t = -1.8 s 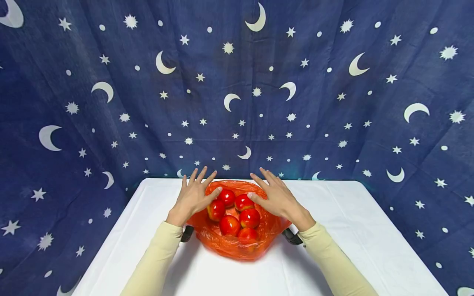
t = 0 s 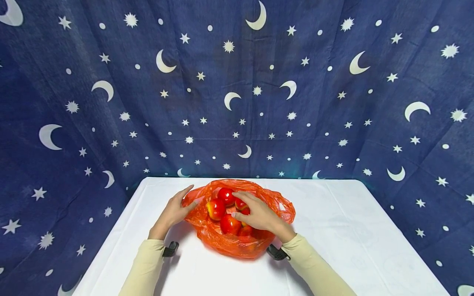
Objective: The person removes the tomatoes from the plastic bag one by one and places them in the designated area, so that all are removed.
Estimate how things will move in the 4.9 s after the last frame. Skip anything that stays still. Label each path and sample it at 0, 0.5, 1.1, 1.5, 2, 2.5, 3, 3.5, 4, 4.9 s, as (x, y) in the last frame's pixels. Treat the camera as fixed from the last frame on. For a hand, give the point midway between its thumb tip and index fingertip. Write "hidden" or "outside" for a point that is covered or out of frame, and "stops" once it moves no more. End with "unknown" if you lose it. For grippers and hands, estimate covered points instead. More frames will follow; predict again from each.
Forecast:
red and yellow tomato: (230, 224) (230, 224) (230, 224) (230, 224) (228, 224) (228, 223) (229, 220) (232, 213) (235, 209) (237, 209)
left hand: (197, 194) (198, 201) stops
right hand: (233, 205) (230, 210) (224, 217) (223, 220) (224, 227) (224, 225) (224, 222) (226, 215) (232, 210) (233, 211)

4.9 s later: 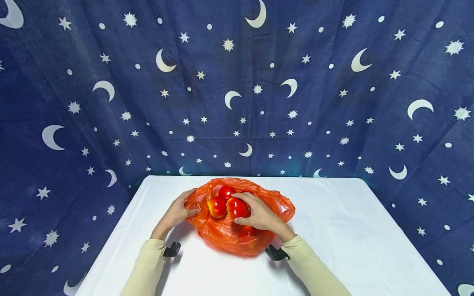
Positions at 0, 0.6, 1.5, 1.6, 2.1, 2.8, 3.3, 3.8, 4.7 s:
red and yellow tomato: (237, 208) (237, 207) (254, 197) (257, 196) (269, 190) (286, 187) (295, 185) (299, 184) (294, 181)
right hand: (234, 209) (235, 208) (253, 197) (256, 196) (270, 191) (288, 187) (297, 183) (300, 184) (296, 182)

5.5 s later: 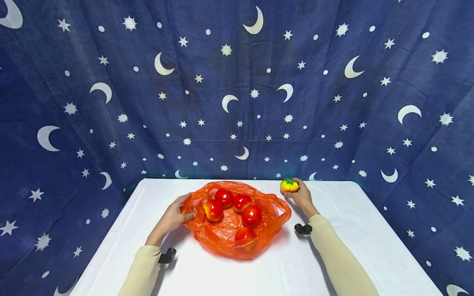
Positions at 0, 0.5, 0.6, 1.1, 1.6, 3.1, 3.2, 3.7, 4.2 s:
right hand: (293, 187) (293, 187) (293, 186) (296, 180) (296, 177) (254, 191) (250, 195) (239, 214) (240, 224)

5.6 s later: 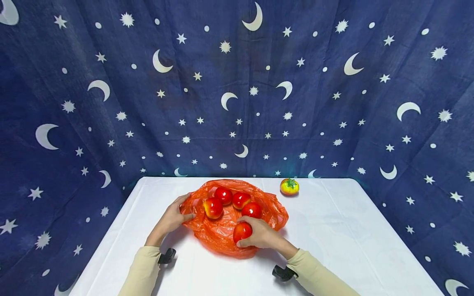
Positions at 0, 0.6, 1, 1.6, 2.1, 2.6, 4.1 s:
red and yellow tomato: (243, 233) (243, 225) (245, 217) (248, 211) (258, 202) (263, 197) (281, 187)
right hand: (238, 235) (240, 224) (240, 217) (244, 210) (253, 201) (261, 195) (284, 181)

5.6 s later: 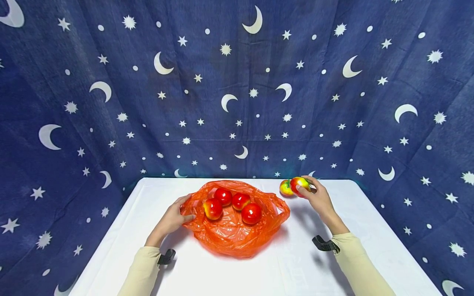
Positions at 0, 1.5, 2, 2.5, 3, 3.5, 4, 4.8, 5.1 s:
red and yellow tomato: (299, 186) (310, 189) stops
right hand: (302, 182) (310, 187) (309, 187) (309, 187) (311, 181) (306, 177) (298, 175) (268, 193) (258, 203)

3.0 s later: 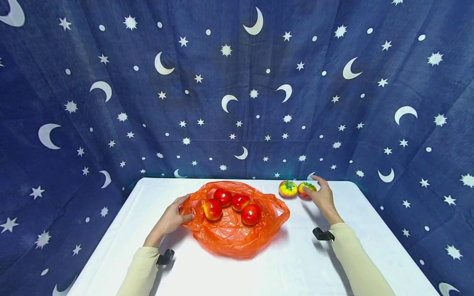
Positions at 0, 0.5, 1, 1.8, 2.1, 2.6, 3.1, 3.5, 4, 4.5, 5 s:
right hand: (311, 182) (306, 178) (298, 176) (268, 193) (257, 203) (250, 211) (248, 213) (251, 215) stops

